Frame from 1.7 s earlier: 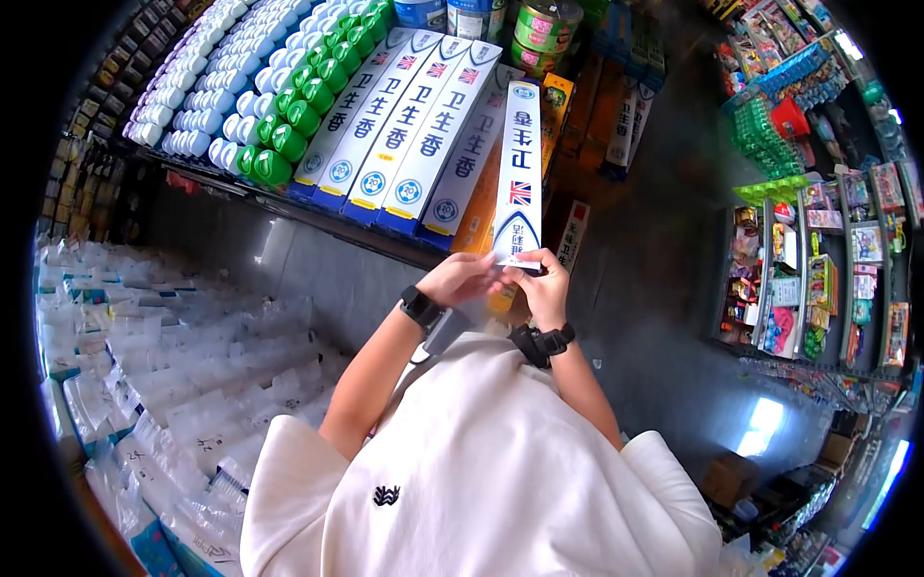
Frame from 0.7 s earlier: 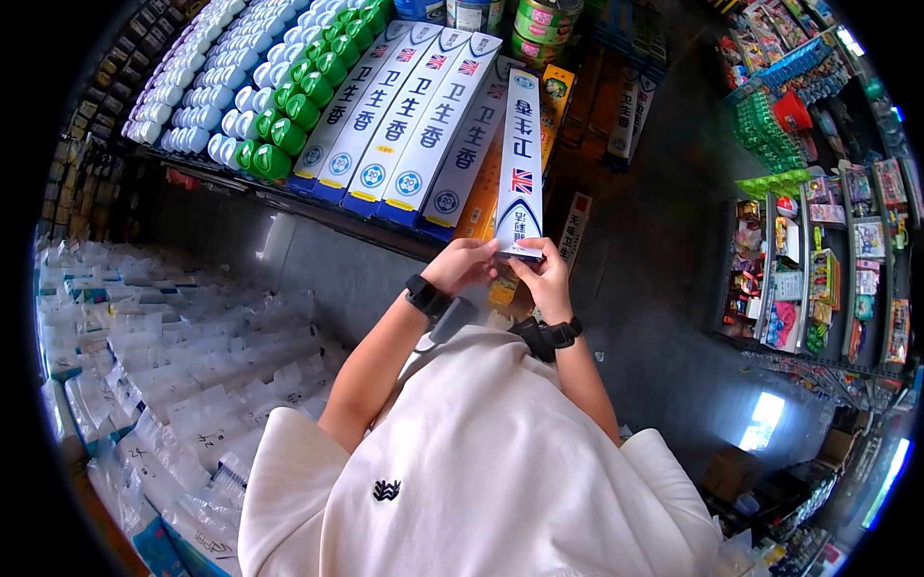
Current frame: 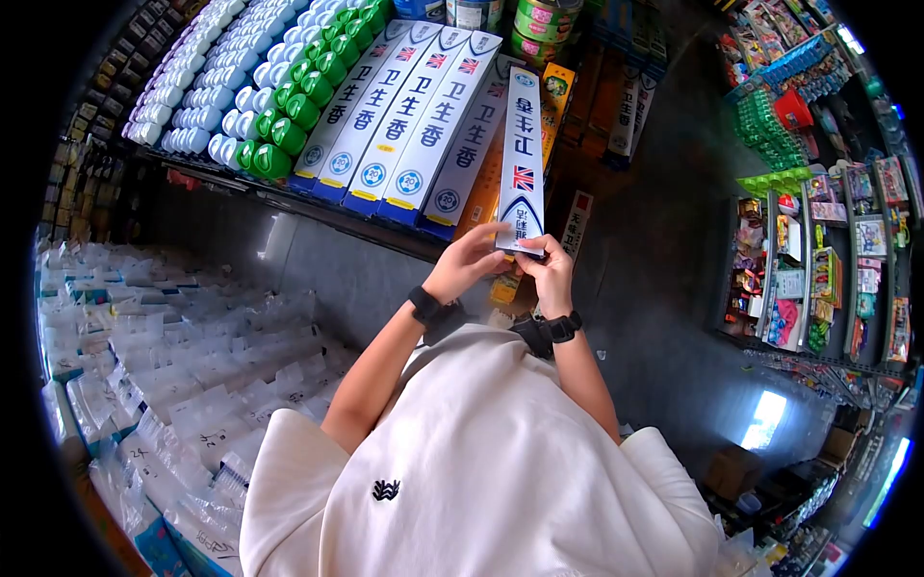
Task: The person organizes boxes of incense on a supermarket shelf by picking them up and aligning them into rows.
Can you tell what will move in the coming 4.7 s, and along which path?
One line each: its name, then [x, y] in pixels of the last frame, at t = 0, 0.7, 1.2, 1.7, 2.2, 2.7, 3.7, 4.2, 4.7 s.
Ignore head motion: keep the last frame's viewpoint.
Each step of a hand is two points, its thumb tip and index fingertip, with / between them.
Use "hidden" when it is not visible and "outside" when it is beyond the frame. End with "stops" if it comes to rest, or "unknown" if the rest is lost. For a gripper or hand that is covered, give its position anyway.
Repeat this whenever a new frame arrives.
long white and blue incense box: [523, 153] [520, 153] [519, 152] [521, 152] [518, 151] [515, 151] [511, 157] [513, 177] [502, 166]
left hand: [500, 255]/[506, 225] [486, 255]/[503, 228] [486, 254]/[503, 227] [490, 255]/[504, 225] [493, 251]/[499, 224] [487, 248]/[494, 223] [469, 226]/[483, 214] [487, 250]/[494, 246] [474, 270]/[481, 257]
right hand: [517, 255]/[521, 247] [516, 254]/[516, 240] [530, 257]/[517, 241] [519, 255]/[518, 239] [510, 252]/[513, 237] [516, 251]/[506, 234] [517, 262]/[502, 244] [524, 289]/[527, 244] [524, 211]/[531, 191]

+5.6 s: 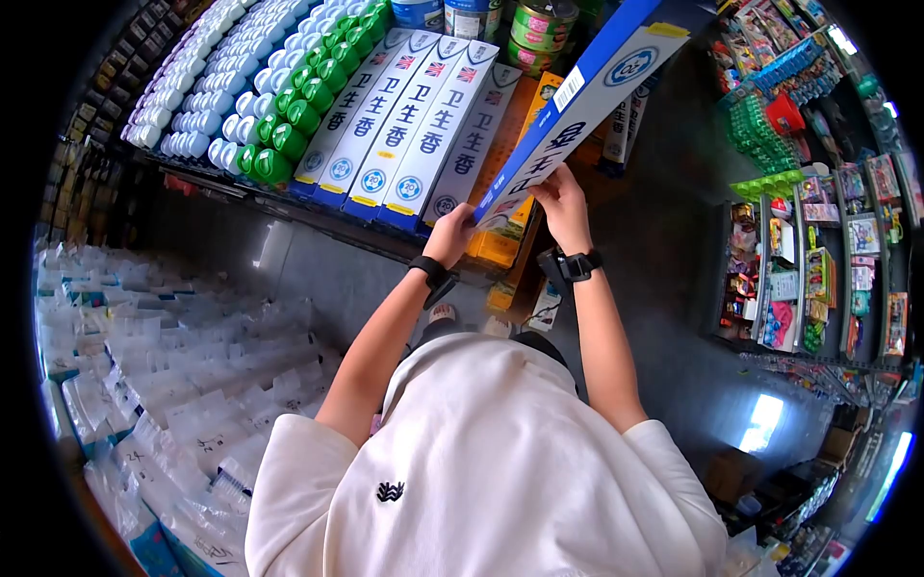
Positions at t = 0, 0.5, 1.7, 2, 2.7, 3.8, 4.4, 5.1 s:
long white and blue incense box: [567, 127] [461, 128] [549, 89] [540, 88] [530, 93] [535, 107] [534, 113] [518, 138]
left hand: [474, 230]/[473, 216] [459, 240]/[461, 220] [562, 135]/[547, 21] [582, 107]/[563, 16] [571, 98]/[546, 32] [530, 103]/[573, 61] [545, 85]/[588, 63] [599, 162]/[576, 108]
right hand: [531, 187]/[534, 167] [480, 187]/[473, 166] [460, 221]/[487, 163] [454, 217]/[481, 159] [455, 220]/[483, 161] [461, 223]/[484, 169] [464, 223]/[485, 170] [467, 229]/[488, 160]

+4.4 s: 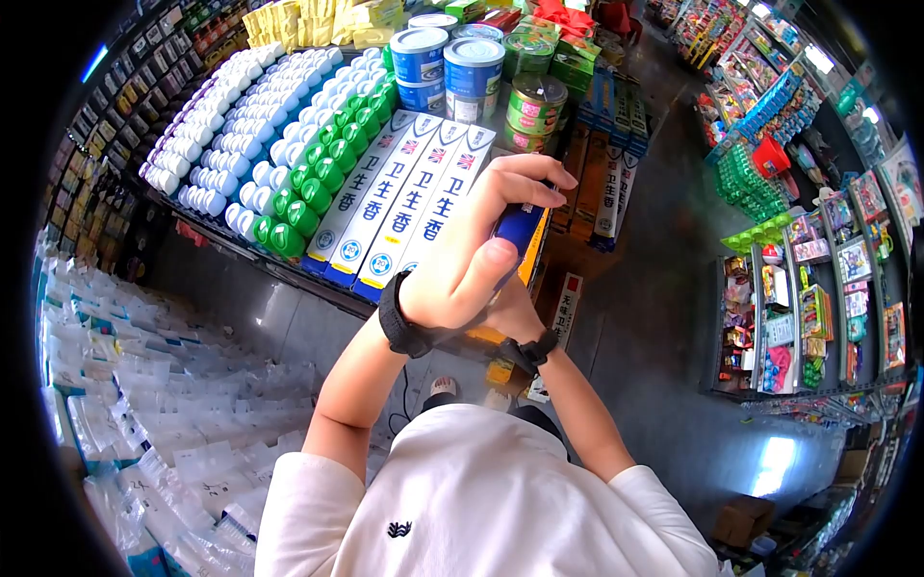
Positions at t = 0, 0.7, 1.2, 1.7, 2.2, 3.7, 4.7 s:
long white and blue incense box: [520, 224] [502, 248] [462, 230] [464, 220] [522, 225] [471, 240] [472, 234]
left hand: [512, 249]/[553, 204] [563, 281]/[543, 245] [516, 243]/[492, 223] [383, 275]/[313, 162] [426, 323]/[427, 322] [424, 324]/[430, 332] [430, 313]/[432, 322]
right hand: [463, 311]/[481, 264] [465, 319]/[484, 257] [473, 324]/[469, 270] [478, 277]/[473, 265] [513, 252]/[510, 253] [469, 262]/[488, 245] [462, 259]/[489, 235]

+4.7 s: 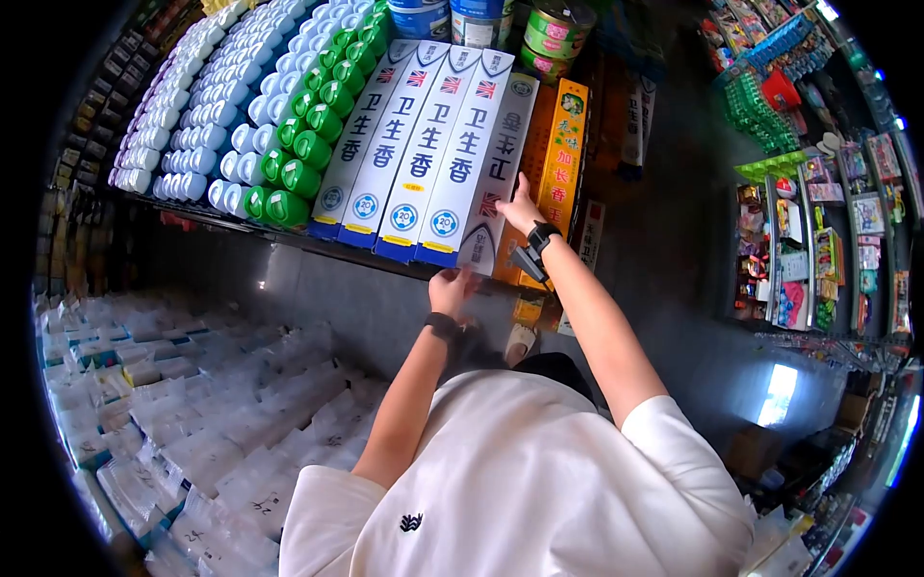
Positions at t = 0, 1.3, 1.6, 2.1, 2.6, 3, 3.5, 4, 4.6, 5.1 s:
long white and blue incense box: [634, 127] [634, 127] [634, 127] [632, 121] [652, 139] [663, 184] [672, 196] [692, 226] [654, 172] [606, 189]
left hand: [466, 265]/[468, 274] [568, 313]/[559, 322] [628, 275]/[623, 283] [642, 212]/[638, 218] [633, 219]/[628, 223] [650, 241]/[637, 238] [635, 283]/[632, 270] [636, 302]/[635, 288] [633, 311]/[629, 272] [565, 297]/[546, 286]
right hand: [495, 200]/[520, 171] [643, 296]/[637, 291] [657, 240]/[654, 243] [627, 169]/[627, 179] [649, 196]/[644, 195] [660, 261]/[652, 258] [674, 274]/[666, 261] [699, 264]/[693, 245] [677, 253]/[671, 232] [600, 244]/[594, 237]

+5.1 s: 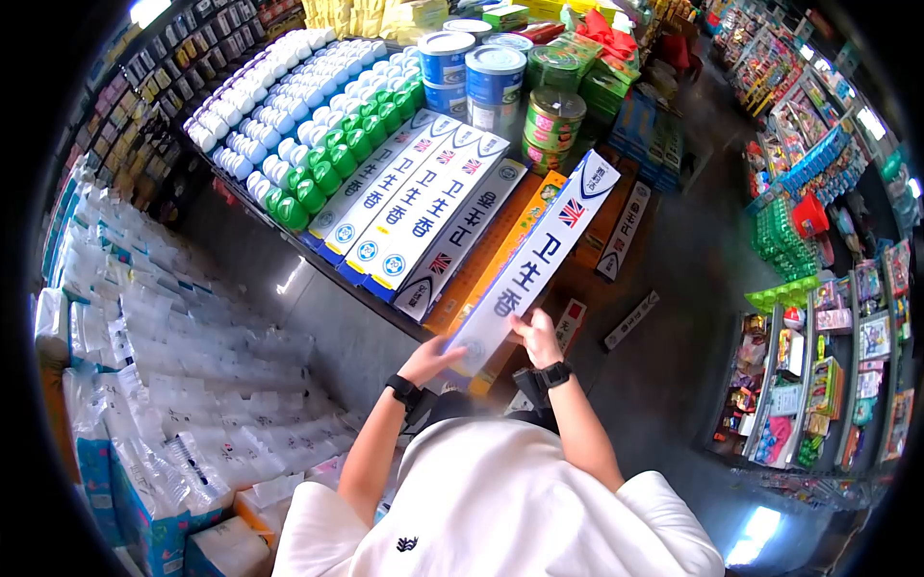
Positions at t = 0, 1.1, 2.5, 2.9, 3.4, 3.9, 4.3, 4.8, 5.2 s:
long white and blue incense box: [534, 267] [473, 233] [466, 222] stops
long white and blue incense box: [631, 320] [631, 320] [631, 320] [631, 320] [631, 321] [647, 313] [724, 297] [705, 351] [550, 469]
left hand: [463, 352]/[458, 342] [412, 323]/[419, 335] [623, 449]/[614, 449] [641, 383]/[635, 384] [622, 330]/[615, 327] [645, 326]/[635, 317] [721, 345]/[705, 313] [675, 441]/[659, 407] [547, 558]/[499, 544]
right hand: [511, 315]/[512, 309] [462, 265]/[461, 268] [628, 462]/[623, 461] [638, 414]/[636, 414] [625, 338]/[628, 339] [645, 328]/[646, 327] [713, 341]/[712, 331] [746, 399]/[724, 346] [557, 563]/[539, 523]

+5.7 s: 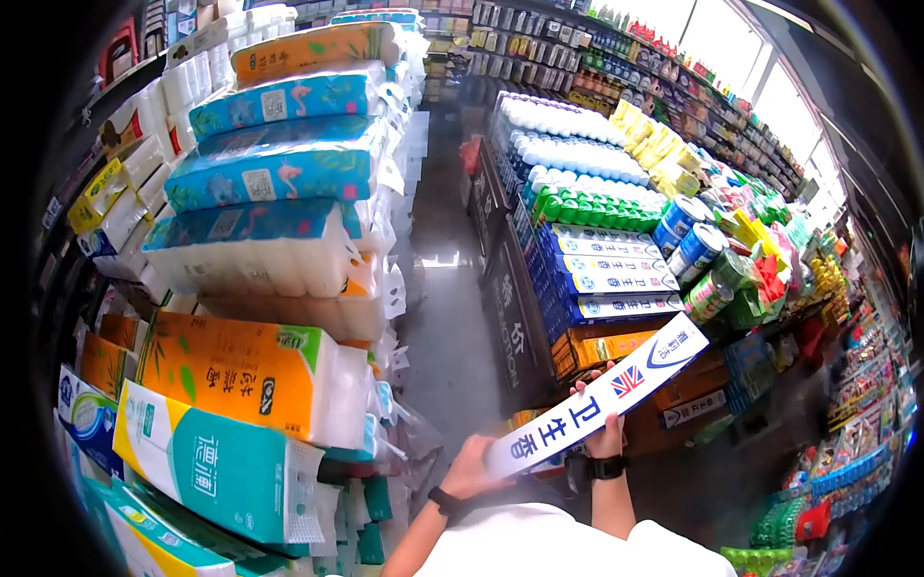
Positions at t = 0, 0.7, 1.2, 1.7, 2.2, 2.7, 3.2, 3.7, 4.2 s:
long white and blue incense box: [592, 407] [642, 317] [654, 304] [640, 296] [641, 294] [642, 291] [641, 296] [648, 294] [671, 301]
left hand: [511, 481]/[498, 444] [584, 351]/[578, 326] [606, 328]/[618, 290] [577, 305]/[601, 290] [576, 305]/[600, 290] [579, 314]/[609, 297] [580, 318]/[609, 305] [597, 318]/[607, 309] [664, 367]/[671, 363]
right hand: [618, 417]/[611, 366] [655, 334]/[640, 326] [639, 321]/[651, 328] [629, 313]/[639, 319] [631, 309]/[634, 313] [629, 301]/[633, 311] [630, 301]/[639, 318] [654, 339]/[654, 339] [667, 409]/[661, 411]

